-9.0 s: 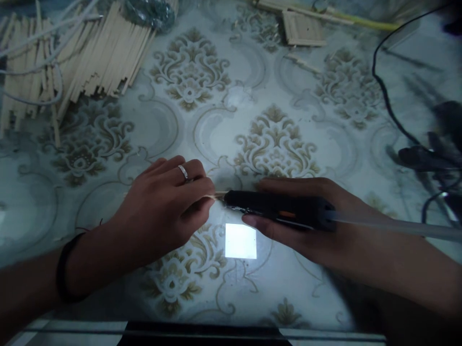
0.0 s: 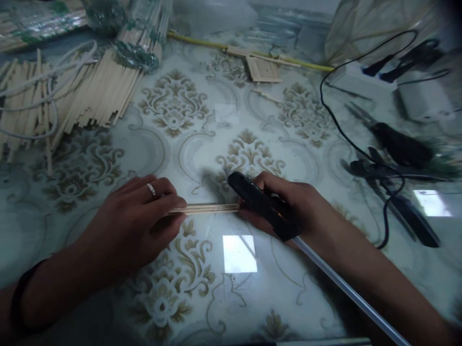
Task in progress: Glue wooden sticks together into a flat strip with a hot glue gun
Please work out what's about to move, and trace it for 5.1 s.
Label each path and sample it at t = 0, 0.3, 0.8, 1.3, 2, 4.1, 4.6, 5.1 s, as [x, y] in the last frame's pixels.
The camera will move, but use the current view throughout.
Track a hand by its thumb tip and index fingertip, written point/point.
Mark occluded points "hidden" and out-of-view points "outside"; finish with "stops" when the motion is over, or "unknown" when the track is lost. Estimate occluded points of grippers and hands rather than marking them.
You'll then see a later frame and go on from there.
black hot glue gun: [263, 206] [272, 199] [304, 170] [281, 187] [247, 217] hidden [287, 210] [321, 192]
strip of wooden sticks: [204, 209] [200, 209] [192, 212] [215, 235] [224, 237] [212, 219] [216, 219] [218, 218]
left hand: [177, 206]/[182, 213] [171, 211]/[182, 213] [176, 239]/[174, 244] [175, 271]/[211, 271] [152, 181]/[151, 171] [167, 218]/[165, 229] [169, 216]/[167, 227] [168, 217]/[168, 226]
right hand: [245, 213]/[257, 214] [248, 207]/[259, 205] [271, 177]/[275, 177] [249, 189]/[253, 196] [221, 222]/[245, 219] unknown

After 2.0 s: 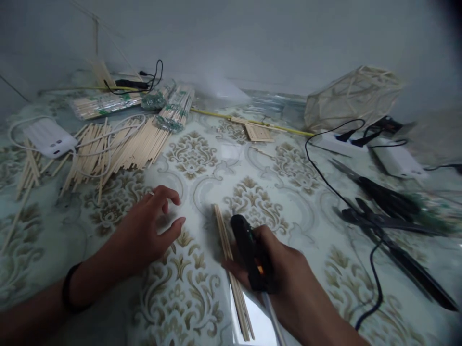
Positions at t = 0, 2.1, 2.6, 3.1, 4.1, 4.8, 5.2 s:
black hot glue gun: [253, 254] hidden [286, 251] [308, 237] [263, 274] [262, 270] [263, 269]
strip of wooden sticks: [232, 272] [222, 253] [225, 253] [227, 252] [215, 254] stops
left hand: [175, 214]/[175, 206] [183, 248]/[182, 258] [185, 246]/[183, 257] [184, 247]/[184, 256] [201, 251]/[200, 259] [199, 251]/[198, 262] [200, 250]/[198, 261]

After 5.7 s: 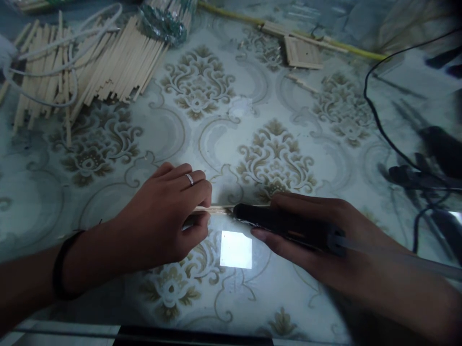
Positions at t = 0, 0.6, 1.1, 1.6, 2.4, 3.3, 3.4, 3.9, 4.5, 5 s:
black hot glue gun: [289, 227] [291, 209] [300, 198] [312, 199] [332, 200] [360, 202] [363, 202] [377, 205] [388, 214] [380, 216]
strip of wooden sticks: [224, 210] [227, 209] [228, 208] [235, 208] [239, 207] [243, 206] [244, 206] [246, 206] [258, 207] [272, 207]
left hand: [201, 207]/[199, 216] [202, 206]/[200, 214] [198, 204]/[200, 212] [199, 204]/[200, 214] [199, 201]/[199, 214] [200, 200]/[198, 213] [201, 200]/[197, 214] [201, 200]/[198, 213] [254, 206]/[260, 207] [270, 199]/[268, 216]
right hand: [252, 223]/[282, 244] [260, 220]/[255, 221] [270, 218]/[256, 213] unknown

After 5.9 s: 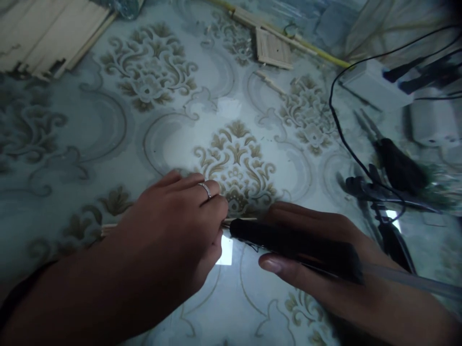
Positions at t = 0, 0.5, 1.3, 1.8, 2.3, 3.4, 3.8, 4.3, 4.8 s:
black hot glue gun: [297, 246] [290, 245] [293, 248] [307, 245] [321, 233] [339, 222] [341, 223] [344, 229] [342, 189]
strip of wooden sticks: [222, 226] [221, 227] [220, 225] [218, 225] [214, 222] [205, 222] stops
left hand: [217, 216]/[220, 231] [210, 218]/[211, 234] [213, 218]/[213, 234] [210, 215]/[212, 233] [205, 214]/[208, 232] [208, 216]/[211, 222] [205, 211]/[210, 220] [206, 216]/[209, 223] [201, 219]/[201, 224]
right hand: [246, 255]/[283, 265] [242, 252]/[277, 265] [245, 245]/[267, 259] [257, 247]/[276, 264] [265, 242]/[270, 242] [290, 230]/[286, 229] [292, 231]/[284, 231] [295, 238]/[284, 240] [310, 201]/[319, 194]

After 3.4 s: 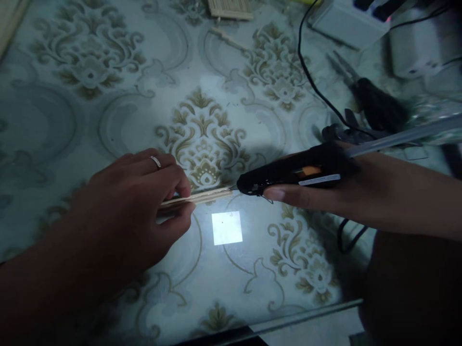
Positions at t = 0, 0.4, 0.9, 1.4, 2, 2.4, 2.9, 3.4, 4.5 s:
black hot glue gun: [296, 171] [298, 171] [298, 175] [304, 140] [292, 139] stops
strip of wooden sticks: [177, 202] [177, 202] [176, 203] [177, 202] [167, 200] [169, 205] [176, 203] [176, 204] [180, 200]
left hand: [179, 195]/[183, 200] [175, 191]/[182, 198] [177, 195]/[181, 202] [174, 200]/[176, 204] [124, 209]/[130, 210] [116, 213]/[127, 219] [121, 207]/[130, 221] [119, 203]/[127, 221] [130, 209]/[161, 207]
right hand: [256, 190]/[261, 193] [258, 191]/[260, 195] [259, 197]/[259, 203] [278, 160]/[290, 152] [256, 197]/[240, 187] [231, 191]/[220, 194] [237, 189]/[223, 192] [233, 191]/[224, 197] [233, 183]/[225, 194]

